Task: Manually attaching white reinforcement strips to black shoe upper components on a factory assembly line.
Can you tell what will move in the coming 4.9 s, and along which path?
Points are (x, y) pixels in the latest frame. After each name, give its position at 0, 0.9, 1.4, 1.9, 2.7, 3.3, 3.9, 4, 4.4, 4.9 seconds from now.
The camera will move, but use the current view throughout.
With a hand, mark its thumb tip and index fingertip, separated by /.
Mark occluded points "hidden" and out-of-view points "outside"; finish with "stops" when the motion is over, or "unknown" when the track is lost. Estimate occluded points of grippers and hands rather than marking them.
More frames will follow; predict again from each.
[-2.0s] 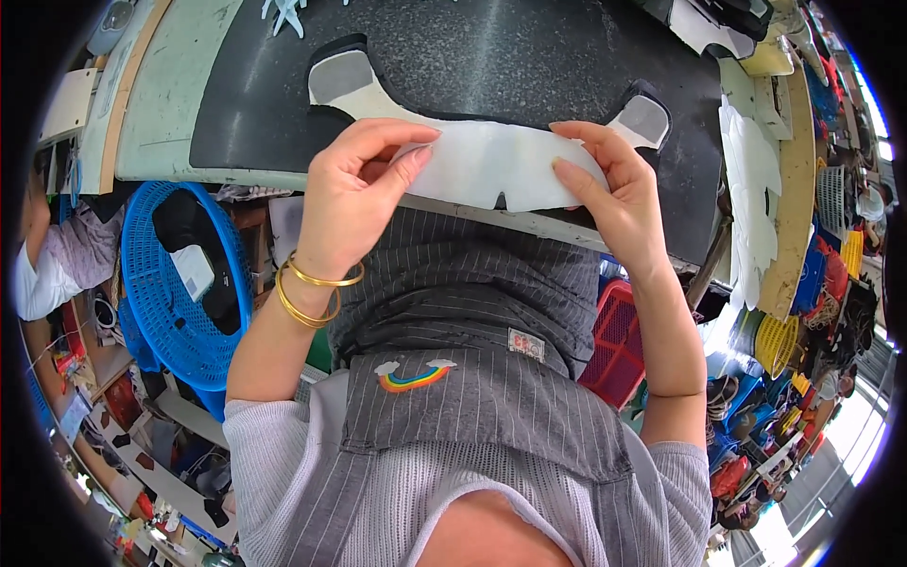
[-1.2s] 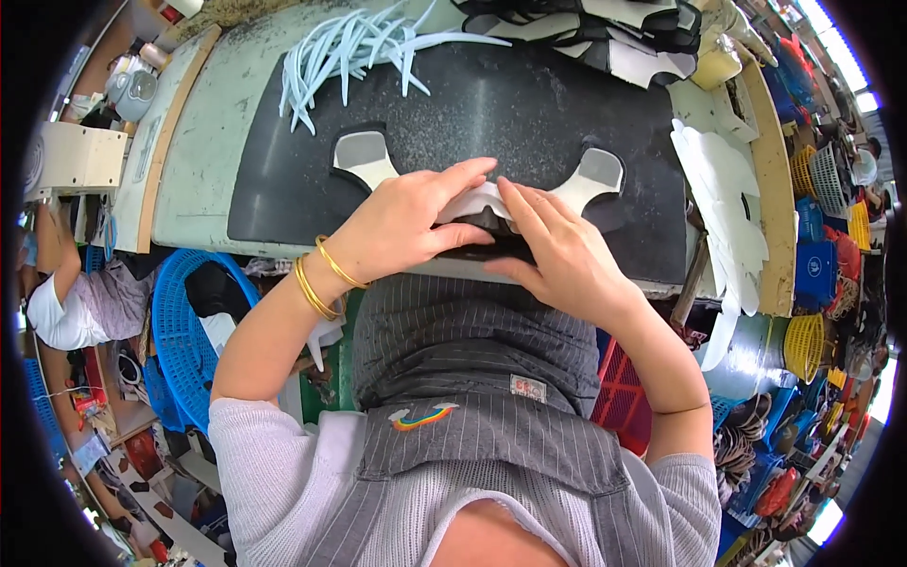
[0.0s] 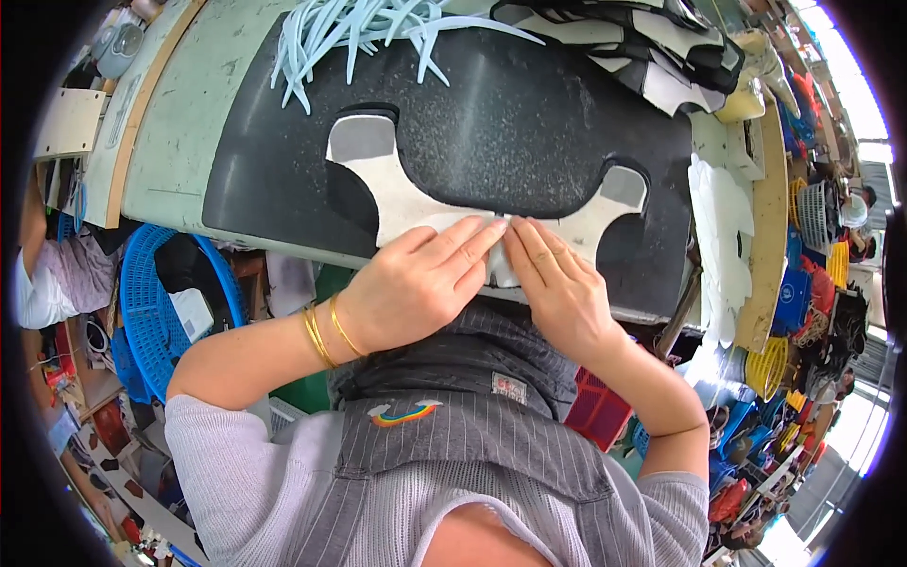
black shoe upper with cream backing: (499, 248) (490, 254) (544, 283) (523, 271) (490, 275) (510, 275) (499, 270) (500, 270) (500, 280) (485, 281)
white notched reinforcement piece: (500, 252) (512, 263) stops
light blue foam strip: hidden (738, 254) (487, 280) (467, 282) (504, 266) (505, 254) (506, 253) (505, 253) (497, 256) (489, 255)
left hand: (463, 275)/(478, 249) (476, 308)/(498, 280) (431, 301)/(444, 276) (423, 300)/(420, 246) (440, 322)/(440, 250) (500, 360)/(494, 273) (548, 359)/(532, 272) (557, 359)/(539, 272) (565, 357)/(549, 280) (570, 345)/(568, 264)
right hand: (530, 283)/(517, 231) (716, 246)/(727, 228) (451, 257)/(471, 252) (442, 261)/(459, 257) (511, 280)/(520, 262) (545, 278)/(551, 262) (569, 280)/(576, 269) (579, 283)/(587, 272) (584, 267)/(593, 258) (594, 254)/(612, 252)

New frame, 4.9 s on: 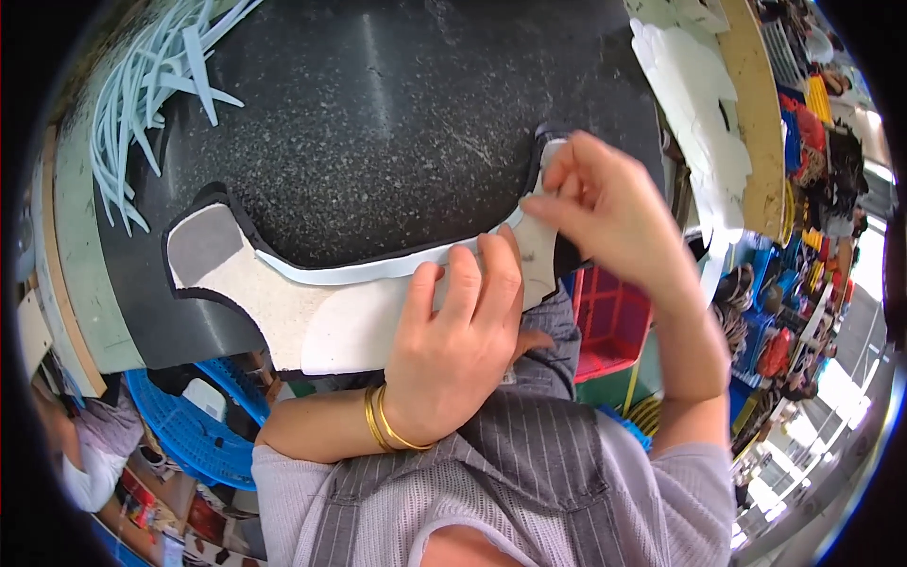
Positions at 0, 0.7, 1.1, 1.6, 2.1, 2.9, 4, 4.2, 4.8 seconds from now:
black shoe upper with cream backing: (397, 309) (449, 328) (404, 285) (407, 297) (400, 309) (450, 298) (364, 297) (353, 300) (395, 289)
white notched reinforcement piece: (380, 323) (441, 332) (422, 283) hidden hidden hidden hidden hidden hidden
light blue foam strip: (394, 268) (429, 293) hidden hidden hidden hidden hidden hidden hidden
left hand: (538, 330)/(497, 239) (394, 397)/(436, 381) (403, 362)/(395, 329) (359, 300)/(347, 285) (362, 316)/(358, 282) (375, 340)/(395, 293) (474, 290)/(474, 265) (480, 254)/(473, 237) (494, 294)/(507, 253)
right hand: (531, 207)/(557, 194) (508, 224)/(438, 285) (432, 234)/(409, 214) (454, 289)/(428, 248) (459, 316)/(422, 275) (533, 291)/(495, 250) (514, 298)/(506, 239) (510, 297)/(511, 227) (562, 168)/(545, 171)

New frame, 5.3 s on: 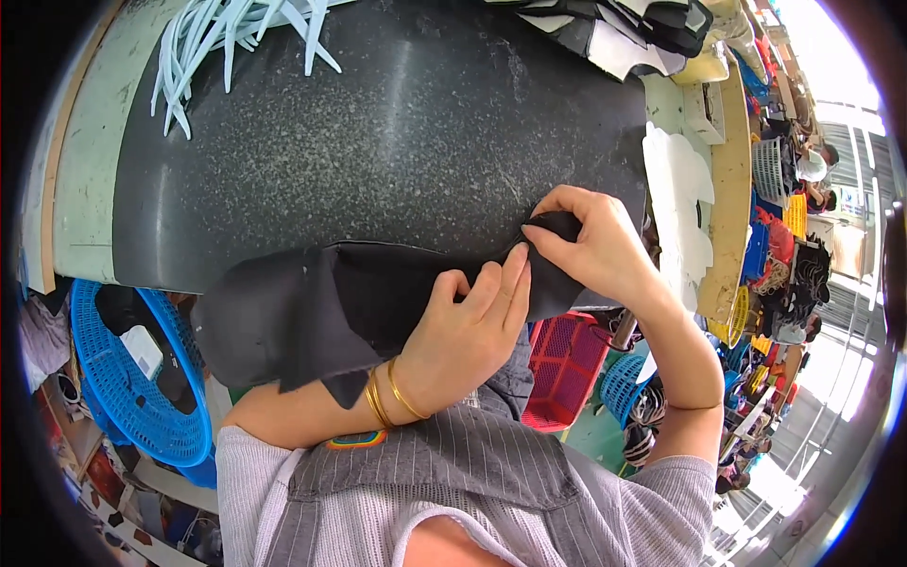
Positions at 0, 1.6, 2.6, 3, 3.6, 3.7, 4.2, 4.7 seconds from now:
black shoe upper with cream backing: (404, 291) (401, 291) (410, 277) (463, 251) (444, 266) (439, 264) (417, 257) (444, 279)
left hand: (498, 310)/(518, 268) (504, 297)/(523, 248) (415, 331)/(437, 308) (384, 363)/(390, 340) (308, 291)/(297, 246) (307, 279)/(294, 233) (329, 251)/(294, 213) (322, 277)/(309, 240)
right hand: (534, 231)/(544, 218) (528, 220)/(534, 208) (487, 351)/(488, 275) (379, 390)/(372, 270) (350, 313)/(350, 263) (353, 306)/(351, 260) (352, 297)/(356, 272) (368, 300)/(363, 284)

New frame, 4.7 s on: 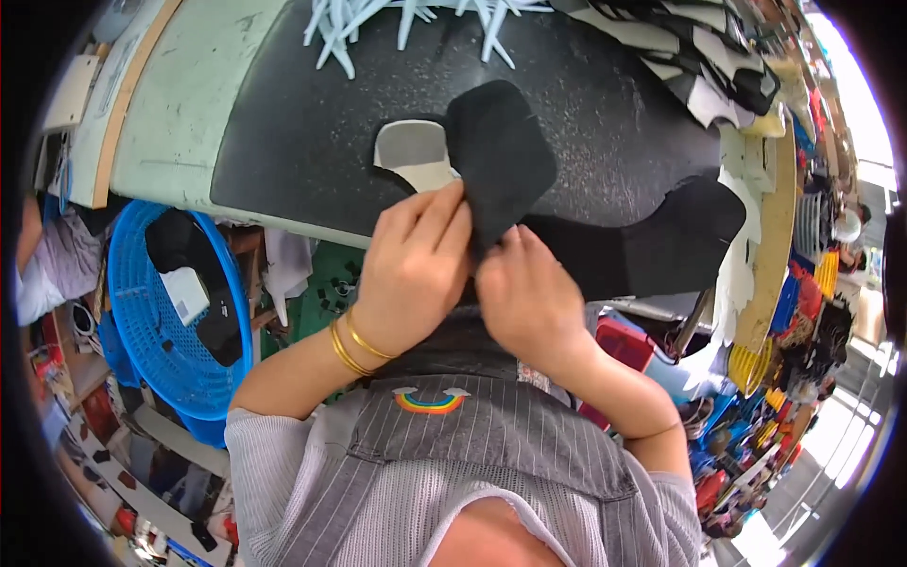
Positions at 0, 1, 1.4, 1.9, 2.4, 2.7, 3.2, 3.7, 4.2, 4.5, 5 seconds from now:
black shoe upper with cream backing: (574, 258) (548, 262) (552, 261) (542, 257) (531, 249) (531, 249) (525, 245) (526, 244) (536, 249) (534, 249) (542, 254)
left hand: (459, 241)/(461, 204) (399, 238)/(428, 212) (400, 226)/(430, 194) (448, 143)/(425, 148) (452, 139)/(423, 145) (426, 169)/(402, 143) (426, 165)/(413, 140) (425, 158)/(419, 139) (425, 153)/(430, 138) (428, 158)/(426, 143) (416, 154)/(436, 112)
right hand: (499, 268)/(503, 252) (467, 257)/(471, 203) (446, 266)/(457, 191) (423, 258)/(436, 181) (437, 244)/(439, 186) (436, 249)/(435, 201) (436, 242)/(434, 195) (440, 239)/(440, 180) (440, 251)/(442, 183) (442, 242)/(441, 186) (441, 251)/(440, 185)

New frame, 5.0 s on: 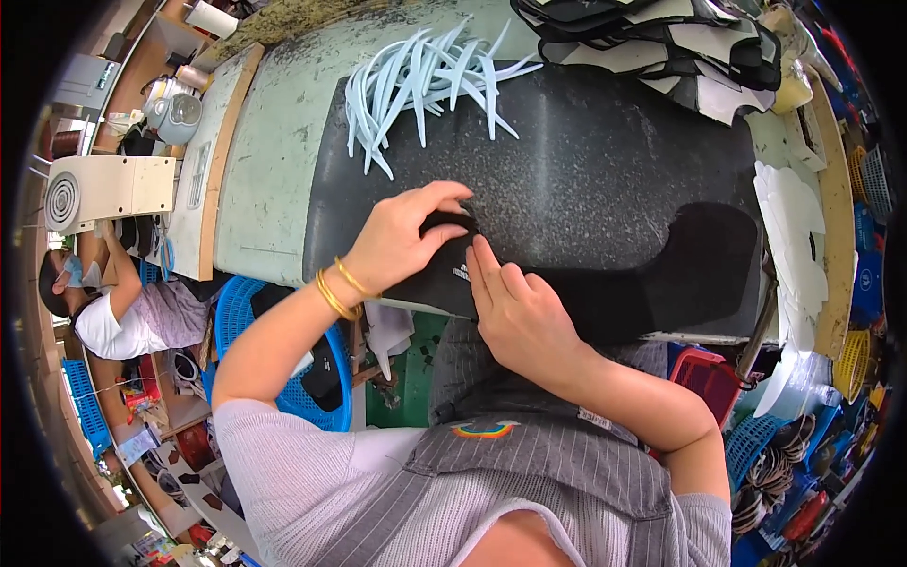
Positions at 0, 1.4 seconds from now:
black shoe upper with cream backing: (581, 301) (558, 296)
left hand: (458, 229)/(465, 192) (500, 330)/(518, 276)
right hand: (494, 308)/(482, 252) (599, 318)/(580, 298)

